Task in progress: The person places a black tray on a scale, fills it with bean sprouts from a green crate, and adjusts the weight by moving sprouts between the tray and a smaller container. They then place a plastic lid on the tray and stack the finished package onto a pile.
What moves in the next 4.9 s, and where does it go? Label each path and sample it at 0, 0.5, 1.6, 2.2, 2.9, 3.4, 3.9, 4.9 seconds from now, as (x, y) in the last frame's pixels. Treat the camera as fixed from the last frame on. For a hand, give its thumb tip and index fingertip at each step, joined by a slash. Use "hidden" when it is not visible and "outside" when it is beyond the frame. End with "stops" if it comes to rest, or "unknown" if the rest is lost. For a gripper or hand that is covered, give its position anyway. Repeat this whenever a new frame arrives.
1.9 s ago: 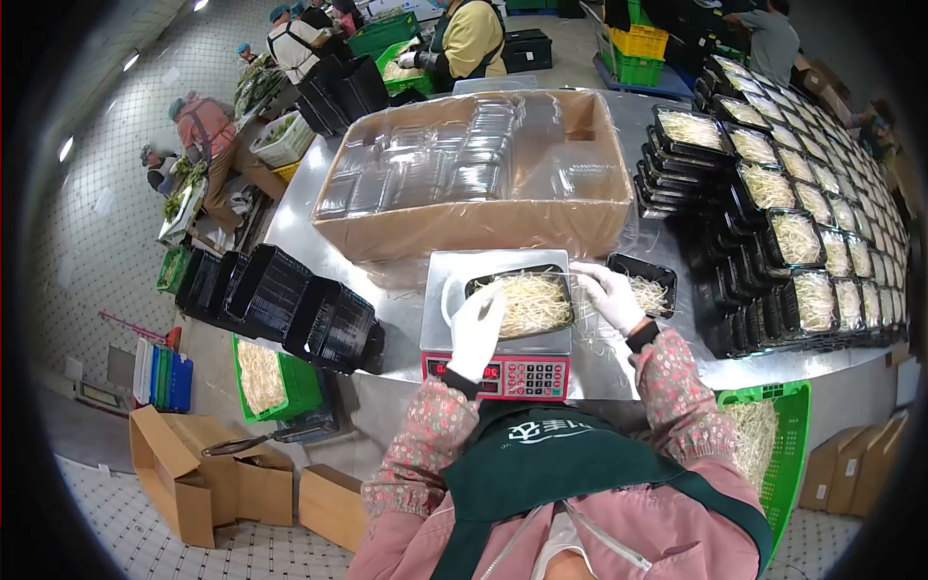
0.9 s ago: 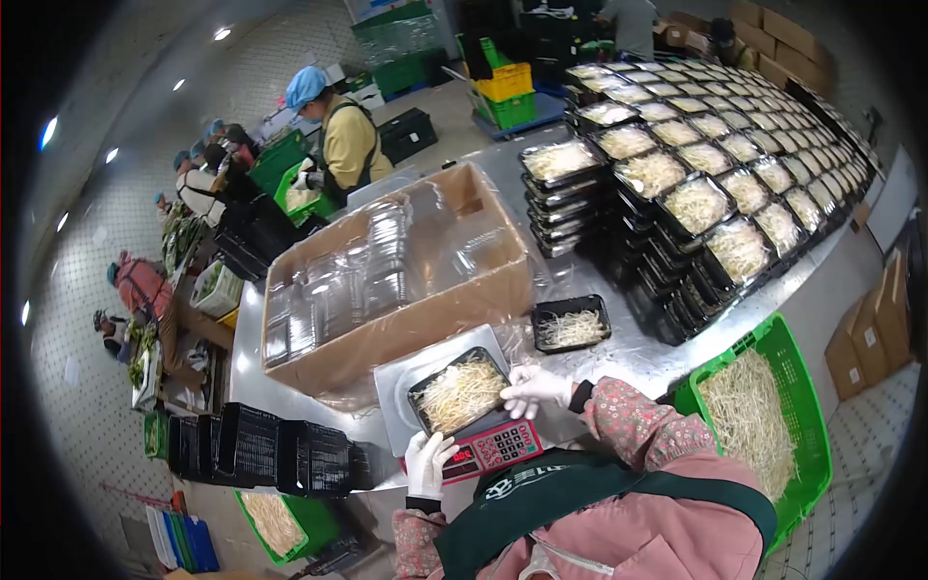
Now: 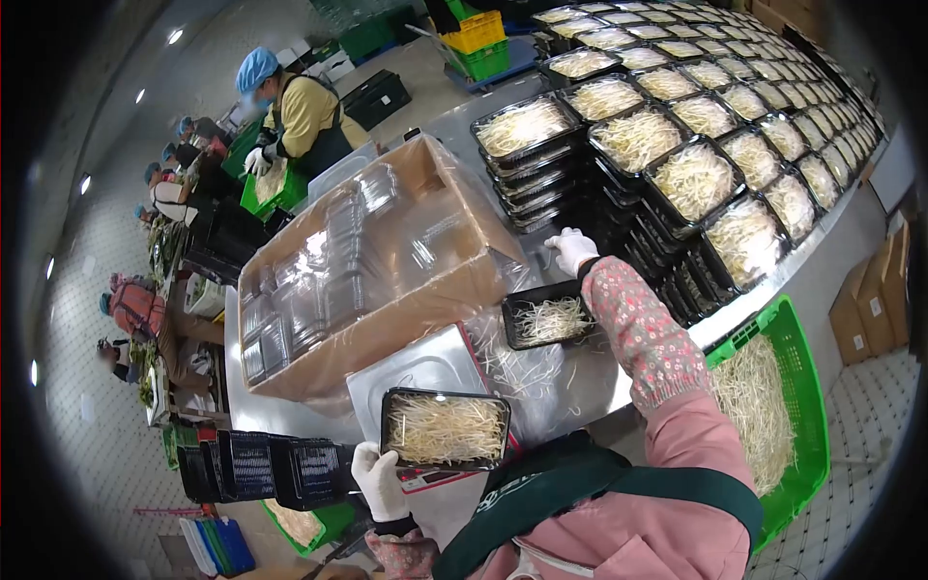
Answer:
lidded black tray of bean sprouts: (445, 429) (449, 427) (539, 277) (558, 243) stops
open black plastic tray: hidden hidden hidden hidden hidden (242, 432) (595, 406) (640, 372)
black container with a few spare sprouts: (550, 316) (548, 315) (531, 333) stops
left hand: (393, 453)/(383, 452) (402, 460)/(394, 460) (445, 401)/(433, 378) (412, 434)/(411, 420) unknown
right hand: (557, 257)/(550, 246) (542, 289)/(542, 283) (564, 268)/(571, 270) (566, 267)/(570, 276) unknown

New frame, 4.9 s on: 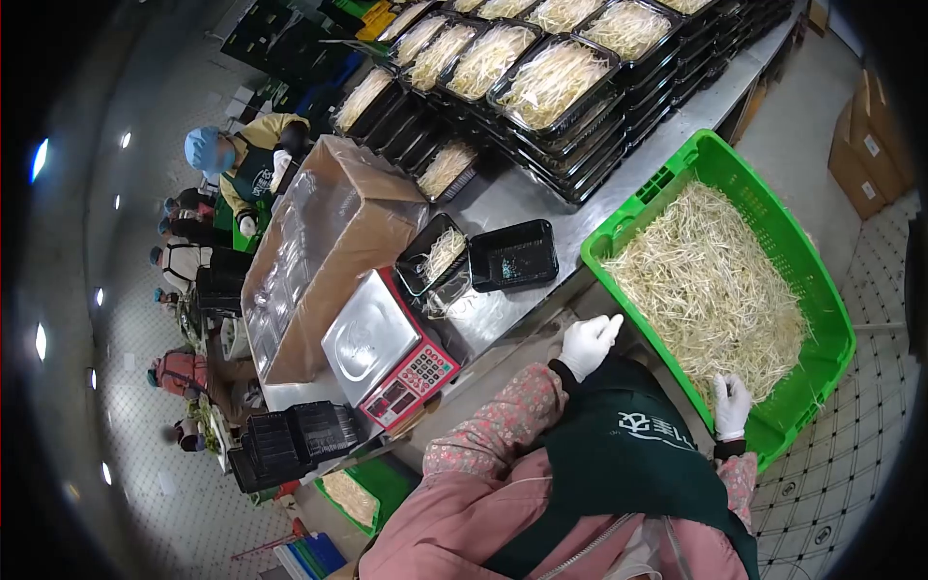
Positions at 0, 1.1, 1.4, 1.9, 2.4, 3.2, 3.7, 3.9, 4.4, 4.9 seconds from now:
open black plastic tray: (512, 255) (517, 267) (522, 275) (524, 290) (530, 275) (527, 231) stops
left hand: (618, 321)/(607, 338) (469, 267)/(492, 253) (472, 273)/(496, 257) (511, 287)/(509, 276) (532, 286)/(526, 268) (613, 298)/(624, 273) (662, 301)/(686, 255) (681, 305)/(717, 250) (685, 308)/(711, 301) (690, 256)/(693, 224)
right hand: (717, 378)/(721, 391) (721, 380)/(726, 390) (720, 380)/(724, 389) (719, 381)/(724, 391) (719, 382)/(724, 392) (720, 380)/(721, 388) (758, 384)/(783, 364) (720, 351)/(758, 309) (713, 336)/(726, 310) (762, 272)/(781, 270)

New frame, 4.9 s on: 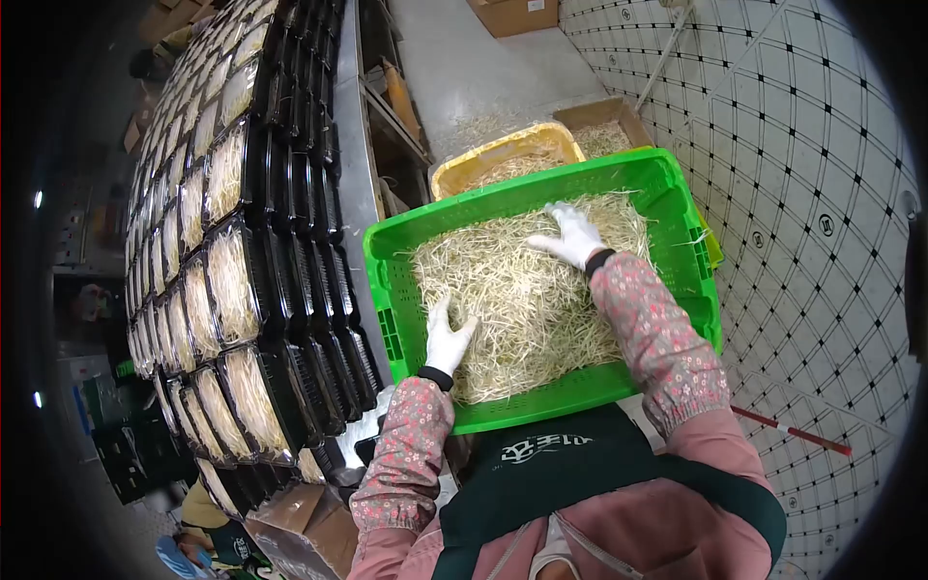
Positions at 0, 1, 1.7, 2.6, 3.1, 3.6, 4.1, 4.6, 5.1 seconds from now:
left hand: (474, 321)/(447, 296) (455, 342)/(452, 327) (469, 329)/(460, 320) (504, 386)/(493, 330) (475, 385)/(459, 337) (497, 360)/(504, 314) (496, 335)/(504, 268) (484, 337)/(500, 299) (493, 342)/(475, 314)
right hand: (529, 252)/(543, 214) (470, 337)/(465, 299) (470, 330)/(464, 304) (543, 374)/(512, 330) (562, 348)/(535, 311) (539, 310)/(518, 262) (535, 328)/(524, 267) (544, 276)/(539, 257) (508, 338)/(505, 268)

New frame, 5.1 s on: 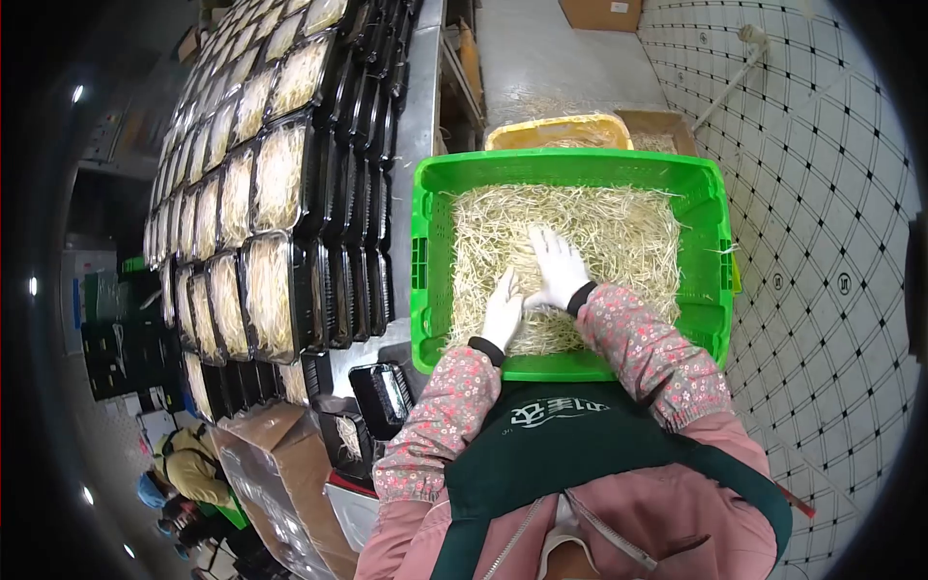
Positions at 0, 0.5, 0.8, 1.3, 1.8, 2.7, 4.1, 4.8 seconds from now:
open black plastic tray: (383, 397) (383, 397) (383, 397) (384, 412) (380, 423) (379, 414) (398, 398) (398, 398)
handful of bean sprouts: hidden (590, 249) (570, 256) (344, 369) (382, 421) (388, 399) (398, 399) (398, 399)
left hand: (515, 296)/(504, 266) (392, 417)/(383, 402) (405, 448)/(402, 443) (393, 437)/(384, 434) (392, 439)/(383, 437) (401, 422)/(370, 407) (540, 333)/(519, 301) (556, 326)/(553, 282)
right hand: (531, 295)/(544, 228) (568, 244)/(560, 231) (564, 241)/(552, 236) (354, 408)/(329, 377) (372, 415)/(350, 403) (390, 413)/(395, 406) (582, 336)/(568, 306) (555, 272)/(554, 238)

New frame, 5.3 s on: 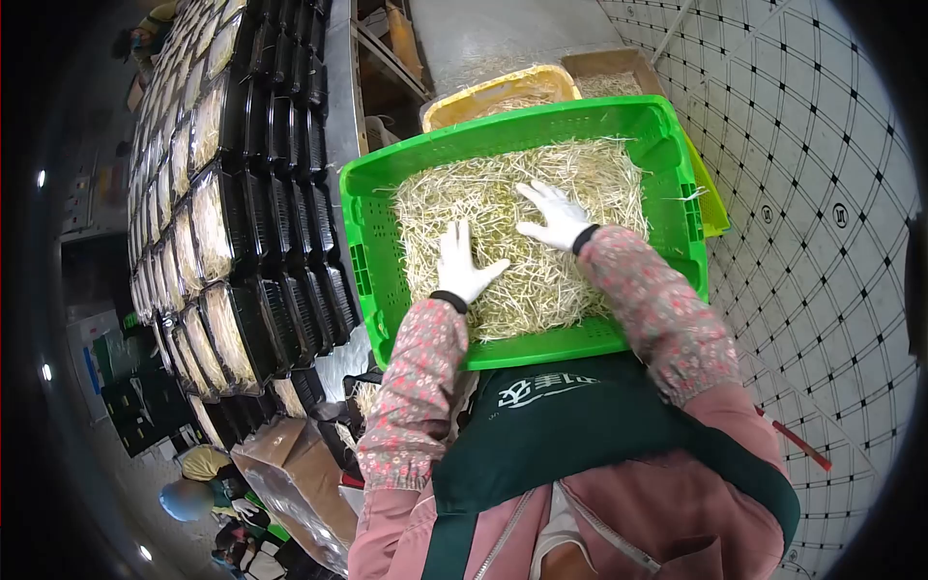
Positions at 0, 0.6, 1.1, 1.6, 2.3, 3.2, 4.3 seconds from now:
left hand: (506, 270)/(471, 225) (507, 328)/(519, 271) (543, 308)/(538, 265) (519, 304)/(499, 262) (527, 278)/(509, 262) (506, 252)/(492, 226) (554, 202)/(568, 152)
right hand: (521, 235)/(520, 198) (569, 314)/(534, 265) (572, 305)/(560, 251) (603, 277)/(604, 235) (526, 284)/(530, 256) (573, 171)/(589, 143) (574, 203)/(582, 166)

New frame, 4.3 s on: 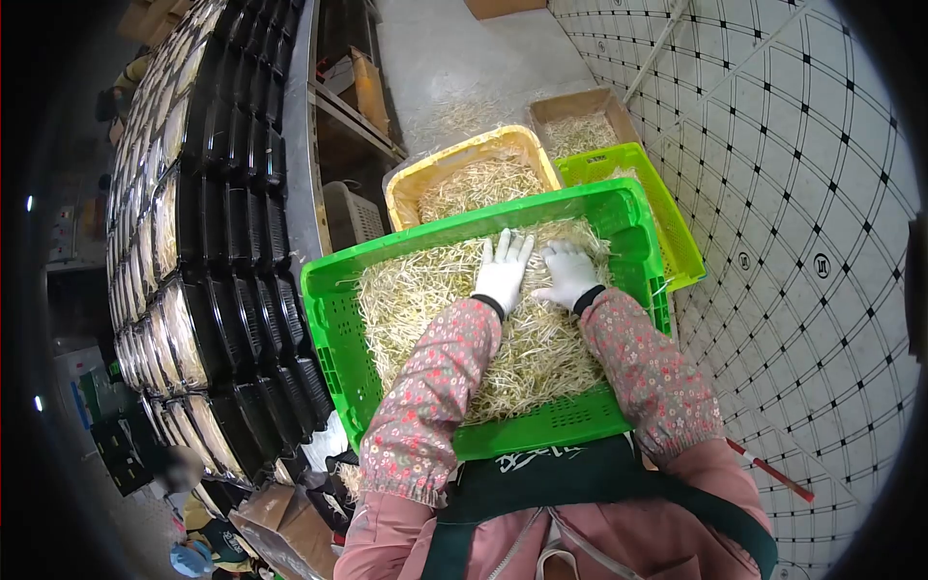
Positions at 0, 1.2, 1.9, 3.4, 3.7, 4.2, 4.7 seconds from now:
handful of bean sprouts: hidden hidden hidden hidden (470, 342) (453, 364) (461, 363)
left hand: (517, 291)/(530, 239) (507, 372)/(509, 350) (514, 366)/(504, 331) (467, 390)/(472, 355) (404, 436)/(402, 412) (314, 528)/(300, 528) (360, 499)/(362, 497)
right hand: (538, 291)/(546, 251) (552, 342)/(548, 315) (554, 363)/(542, 319) (506, 325)/(500, 297) (480, 351)/(476, 297) (477, 388)/(458, 333) (480, 393)/(472, 332)

